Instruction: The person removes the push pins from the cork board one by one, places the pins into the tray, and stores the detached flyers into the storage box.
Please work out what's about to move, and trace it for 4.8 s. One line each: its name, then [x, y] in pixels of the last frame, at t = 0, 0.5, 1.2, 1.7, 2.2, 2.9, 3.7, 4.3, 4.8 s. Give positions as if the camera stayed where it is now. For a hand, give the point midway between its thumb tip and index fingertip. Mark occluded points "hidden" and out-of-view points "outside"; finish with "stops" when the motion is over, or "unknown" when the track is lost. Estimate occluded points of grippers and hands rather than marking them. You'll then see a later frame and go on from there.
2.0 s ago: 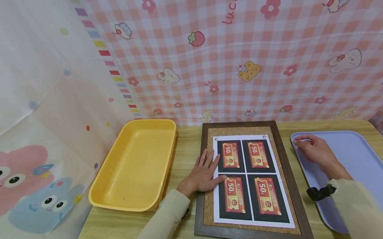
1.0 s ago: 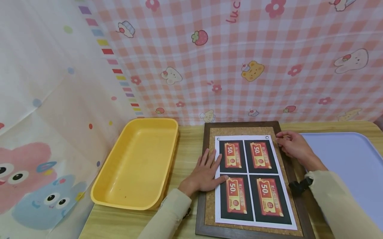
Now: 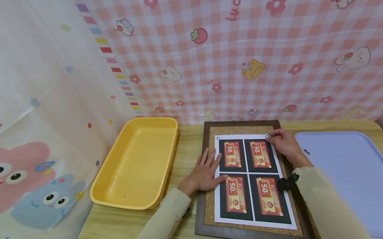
silver push pin: [267, 136] [267, 136] [267, 136] [267, 136] [267, 136] [267, 136] [267, 136] [268, 137] [277, 138]
right hand: [264, 134] [264, 134] [263, 134] [263, 134] [263, 135] [264, 135] [264, 135] [264, 135] [273, 135]

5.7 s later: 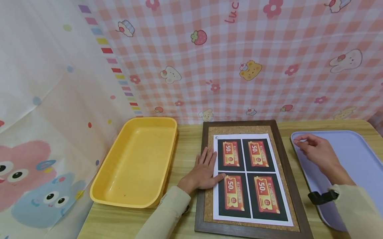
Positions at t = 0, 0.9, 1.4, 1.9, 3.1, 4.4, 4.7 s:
silver push pin: [294, 141] [306, 147] [307, 150] [307, 152] stops
right hand: [289, 140] [300, 146] [300, 148] [302, 150] [302, 151] [302, 148] [298, 144]

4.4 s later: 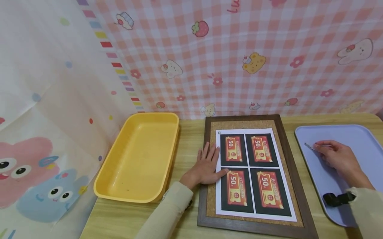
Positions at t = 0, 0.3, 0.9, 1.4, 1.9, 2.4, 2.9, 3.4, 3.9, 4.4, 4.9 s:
right hand: [306, 144] [303, 139] [286, 134] [274, 131] [259, 128] [245, 131] [236, 133] [229, 133] [223, 134] [220, 133] [219, 132]

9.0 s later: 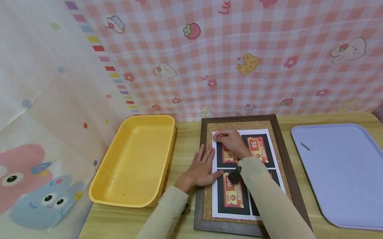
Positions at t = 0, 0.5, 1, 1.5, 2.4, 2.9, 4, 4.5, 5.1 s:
silver push pin: [214, 137] [215, 138] [216, 138] [219, 140] [233, 140] [237, 140] [256, 141] [260, 145] [280, 145]
right hand: [211, 136] [213, 136] [214, 137] [217, 138] [230, 138] [234, 138] [252, 140] [256, 142] [277, 144]

